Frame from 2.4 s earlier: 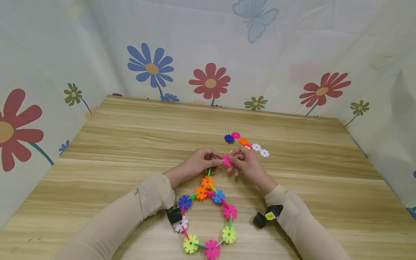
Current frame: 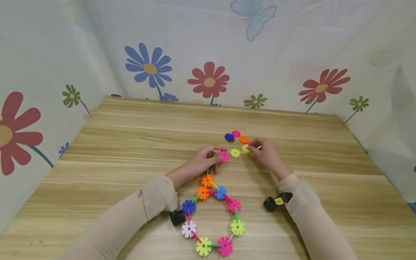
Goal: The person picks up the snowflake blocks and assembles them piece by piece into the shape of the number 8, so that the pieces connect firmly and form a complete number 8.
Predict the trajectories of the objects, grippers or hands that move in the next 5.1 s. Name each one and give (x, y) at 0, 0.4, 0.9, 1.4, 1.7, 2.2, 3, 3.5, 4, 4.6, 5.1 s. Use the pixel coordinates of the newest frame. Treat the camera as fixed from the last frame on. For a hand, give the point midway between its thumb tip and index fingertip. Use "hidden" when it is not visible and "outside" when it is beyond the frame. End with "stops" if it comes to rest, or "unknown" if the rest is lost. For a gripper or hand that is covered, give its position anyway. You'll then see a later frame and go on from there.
multicolored snowflake block ring assembly: (203, 193) (202, 194) (201, 194) (201, 194) (202, 193) (201, 193) (202, 204) stops
pink snowflake block: (223, 156) (221, 157) (220, 158) (219, 157) (219, 157) (219, 156) (218, 159) (214, 157) (214, 161) stops
white snowflake block: hidden (256, 145) (256, 145) (242, 147) (230, 155) (228, 156) (225, 158) (223, 156) (221, 156) stops
right hand: (244, 147) (254, 146) (253, 145) (238, 148) (228, 155) (226, 158) (222, 161) (223, 155) (230, 151) (228, 152) (224, 153)

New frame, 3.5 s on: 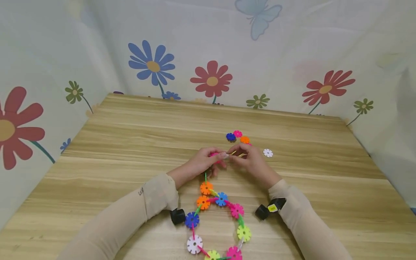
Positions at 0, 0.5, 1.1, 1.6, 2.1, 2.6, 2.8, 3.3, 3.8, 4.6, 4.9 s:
pink snowflake block: (216, 157) (215, 161) (215, 162) (215, 163) (214, 163) (212, 165) (211, 164) hidden hidden hidden hidden
white snowflake block: (225, 155) (222, 155) (222, 155) (221, 156) (220, 158) (217, 155) (216, 154) (212, 151) stops
yellow snowflake block: (235, 152) (235, 152) (233, 155) (230, 156) (227, 156) (226, 157) (223, 155) (220, 150) stops
pink snowflake block: (250, 145) (250, 145) (250, 145) (250, 145) (250, 145) (249, 146) (249, 146) (248, 146) (247, 149) (234, 151) (230, 153)
right hand: (225, 154) (232, 151) (230, 152) (225, 153) (224, 153) (225, 148) (237, 145) (246, 146) (243, 149) (231, 153) (228, 156)

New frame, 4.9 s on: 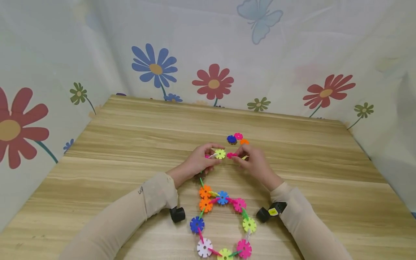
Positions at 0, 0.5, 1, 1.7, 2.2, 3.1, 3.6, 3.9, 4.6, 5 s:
multicolored snowflake block ring assembly: (206, 205) (206, 207) (209, 209) (209, 211) (209, 212) (211, 210) (211, 211) stops
pink snowflake block: (231, 155) (228, 157) (227, 156) stops
white snowflake block: (267, 155) (267, 155) (267, 155) (262, 154) (259, 154) (251, 149) (234, 156) (232, 157) stops
right hand: (229, 158) (225, 159) (222, 158) (245, 152) (255, 154) (248, 149) (231, 155) (228, 156) (227, 158) (233, 152)

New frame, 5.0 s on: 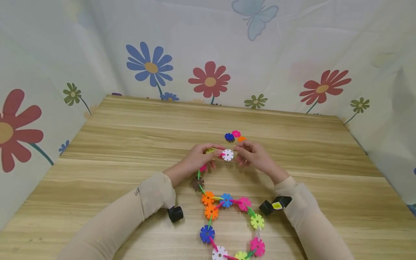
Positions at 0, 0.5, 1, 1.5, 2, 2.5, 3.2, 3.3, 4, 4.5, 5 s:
pink snowflake block: (203, 169) (198, 169) (194, 171) hidden hidden hidden hidden hidden hidden hidden hidden
pink snowflake block: (222, 155) (216, 154) (209, 153) (209, 154) (209, 154) (209, 154) (210, 153) (210, 154) (207, 154) stops
white snowflake block: (228, 155) (222, 154) (217, 153) (216, 154) (217, 154) (217, 153) (218, 154) (218, 154) (213, 152) stops
yellow snowflake block: (242, 157) (242, 157) (241, 156) (242, 157) (239, 154) (227, 155) (224, 156) (224, 156) (222, 155) stops
right hand: (231, 150) (239, 151) (237, 156) (237, 157) (236, 153) (227, 157) (221, 160) (221, 160) (226, 155) (238, 141) (237, 140)

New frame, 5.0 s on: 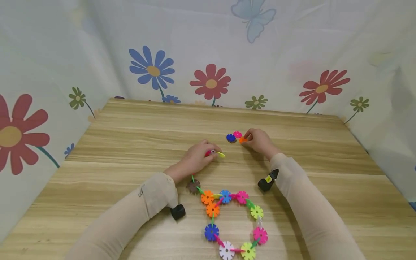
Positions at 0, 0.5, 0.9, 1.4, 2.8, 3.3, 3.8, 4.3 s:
yellow snowflake block: (222, 155) (222, 154) (221, 154) (221, 154) (218, 158) (212, 154) (209, 154) (207, 154)
orange snowflake block: (243, 140) (242, 143) (241, 146) (232, 156) (225, 161) (219, 155) (216, 154) (215, 153)
right hand: (238, 140) (239, 141) (238, 144) (229, 155) (222, 158) (231, 143) (226, 137) (227, 137)

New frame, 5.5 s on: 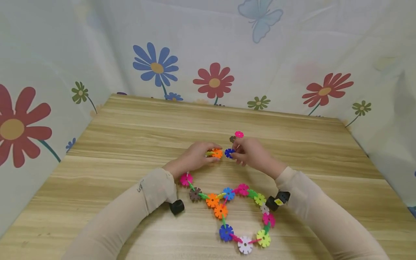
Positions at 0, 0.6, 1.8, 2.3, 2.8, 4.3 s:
multicolored snowflake block ring assembly: (220, 211) (221, 212) (229, 209) stops
dark blue snowflake block: (229, 153) (225, 157) (221, 158) (222, 157) stops
pink snowflake block: (239, 134) (239, 134) hidden (239, 134) (237, 134) (231, 152)
right hand: (228, 154) (224, 160) (229, 149) (238, 135) (234, 134) (228, 151)

